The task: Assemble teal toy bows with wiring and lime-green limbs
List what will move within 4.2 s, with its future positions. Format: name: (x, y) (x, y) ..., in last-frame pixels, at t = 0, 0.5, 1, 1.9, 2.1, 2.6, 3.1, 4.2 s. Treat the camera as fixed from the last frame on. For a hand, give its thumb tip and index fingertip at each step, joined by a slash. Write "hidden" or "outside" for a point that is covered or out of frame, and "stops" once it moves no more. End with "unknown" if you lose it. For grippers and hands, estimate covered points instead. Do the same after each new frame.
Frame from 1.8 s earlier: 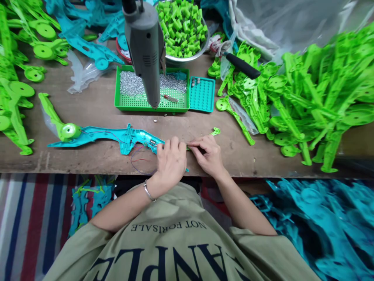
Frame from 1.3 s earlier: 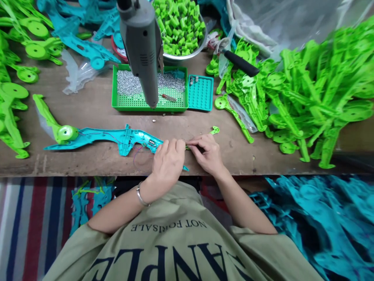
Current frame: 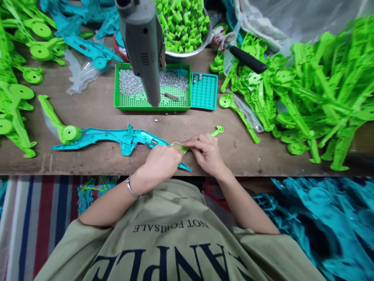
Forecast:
teal toy bow body with wiring: (130, 139) (129, 140) (129, 141) (126, 138) (125, 138) (122, 139) stops
lime-green limb base half: (199, 143) (198, 143) (197, 143) (200, 142) (200, 142) (195, 144) (190, 146) (190, 146)
translucent curved blade insert: (230, 52) (230, 52) (230, 52) (230, 52) (230, 52) (230, 52) (230, 52) (242, 70)
left hand: (174, 155)/(176, 157) (165, 148)/(164, 151) (163, 147)/(165, 149) (155, 143)/(159, 145) (157, 142)/(160, 140) (151, 134)/(153, 134) (149, 131)/(153, 128) (147, 136)/(156, 133)
right hand: (191, 145)/(181, 147) (194, 148)/(177, 151) (189, 150)/(177, 149) (174, 153)/(163, 148) (174, 153)/(163, 149) (167, 153)/(159, 150) (213, 87)/(207, 84) (245, 61)/(250, 70)

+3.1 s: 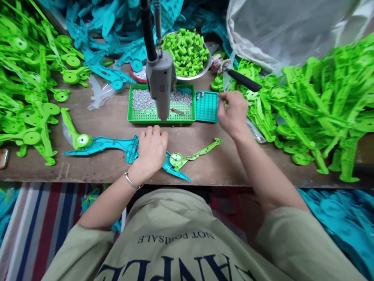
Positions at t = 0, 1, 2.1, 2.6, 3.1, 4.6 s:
translucent curved blade insert: (228, 74) (240, 89) (198, 147) (191, 152) stops
left hand: (158, 142)/(162, 139) (157, 147)/(164, 143) (176, 169)/(183, 164) (180, 161)/(179, 163) (178, 160)/(179, 161) (178, 158)/(179, 159)
right hand: (216, 103)/(210, 101) (242, 81)/(248, 88) (189, 159)/(192, 160) stops

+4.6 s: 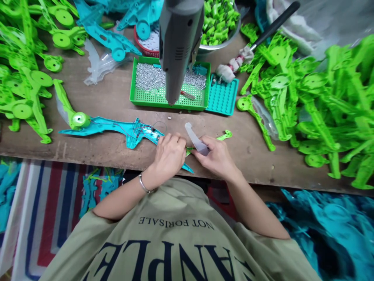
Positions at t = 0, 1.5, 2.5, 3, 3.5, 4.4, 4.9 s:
translucent curved blade insert: (196, 140) (205, 135) (196, 168) (188, 163) stops
left hand: (182, 147)/(183, 147) (182, 147)/(184, 149) (183, 146)/(183, 150) (184, 146)/(185, 150) (168, 160)/(178, 152) (176, 165)/(181, 152) (179, 164)/(184, 151)
right hand: (194, 150)/(199, 152) (194, 150)/(196, 145) (202, 165)/(195, 163) (200, 163)/(193, 160) (199, 166)/(187, 150) stops

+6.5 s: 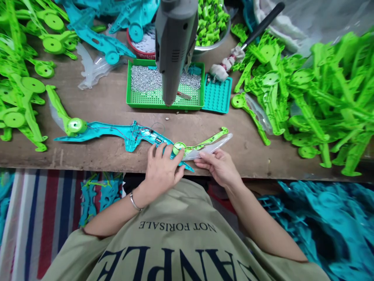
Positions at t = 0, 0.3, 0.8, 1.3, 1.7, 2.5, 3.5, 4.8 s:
lime-green limb base half: (202, 144) (202, 143) (198, 144) (199, 142) (198, 143) (201, 142) (197, 143) (194, 141)
translucent curved blade insert: (209, 148) (209, 147) (202, 148) (201, 148) (201, 149) (202, 151) (202, 147) (202, 147)
left hand: (182, 165)/(183, 150) (183, 160)/(182, 150) (181, 158)/(181, 148) (182, 160)/(182, 149) (182, 159)/(181, 148) (184, 162)/(182, 149) (179, 162)/(179, 149) (177, 159)/(177, 147)
right hand: (199, 153)/(202, 151) (193, 153)/(200, 153) (215, 131)/(220, 137) (208, 137)/(217, 141) (216, 130)/(221, 135) (206, 139)/(215, 142) (254, 81)/(251, 79) (221, 114)/(214, 115)

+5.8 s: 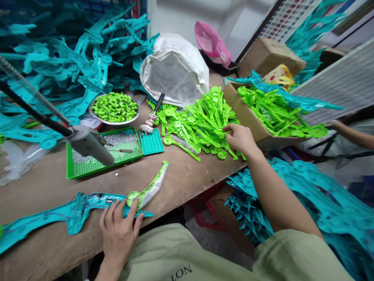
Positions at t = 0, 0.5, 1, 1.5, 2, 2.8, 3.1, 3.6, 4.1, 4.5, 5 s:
lime-green limb base half: (150, 185) (151, 185) (151, 184) (151, 188) (150, 190) (147, 192) (152, 187) hidden hidden hidden hidden
lime-green limb cover half: (182, 148) (182, 148) (182, 148) (185, 148) (177, 164) (156, 207) (157, 187) (157, 183) stops
left hand: (138, 212)/(137, 197) (139, 211)/(137, 198) (138, 212)/(138, 199) (141, 214)/(139, 200) (145, 219)/(127, 201) (155, 239)/(140, 213) (152, 208)/(149, 195) (149, 202)/(149, 188) (151, 202)/(149, 187) (151, 204)/(150, 186) (153, 205)/(151, 185)
right hand: (228, 135)/(221, 131) (218, 138)/(212, 137) (202, 158)/(200, 157) (202, 154)/(201, 153) unknown

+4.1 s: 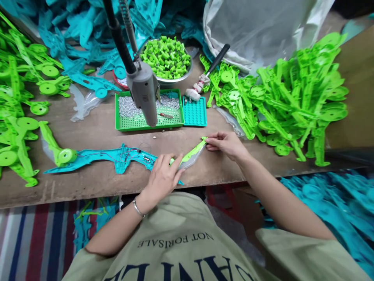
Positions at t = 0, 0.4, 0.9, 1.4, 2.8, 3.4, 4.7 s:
teal toy bow body with wiring: (122, 158) (121, 158) (121, 158) (120, 160) (118, 160) (114, 161) (114, 163)
translucent curved blade insert: (192, 160) (193, 160) (193, 159) (194, 159) (188, 166) (186, 168) (186, 162)
left hand: (182, 169)/(182, 155) (181, 170)/(184, 154) (183, 172)/(184, 154) (182, 172)/(183, 154) (176, 176)/(171, 169) (172, 184)/(167, 173) (162, 173)/(164, 170)
right hand: (200, 141)/(206, 139) (200, 142)/(207, 139) (200, 145)/(207, 140) (200, 142)/(207, 139) (182, 160)/(188, 155) (178, 162)/(186, 156) (165, 183)/(165, 171)

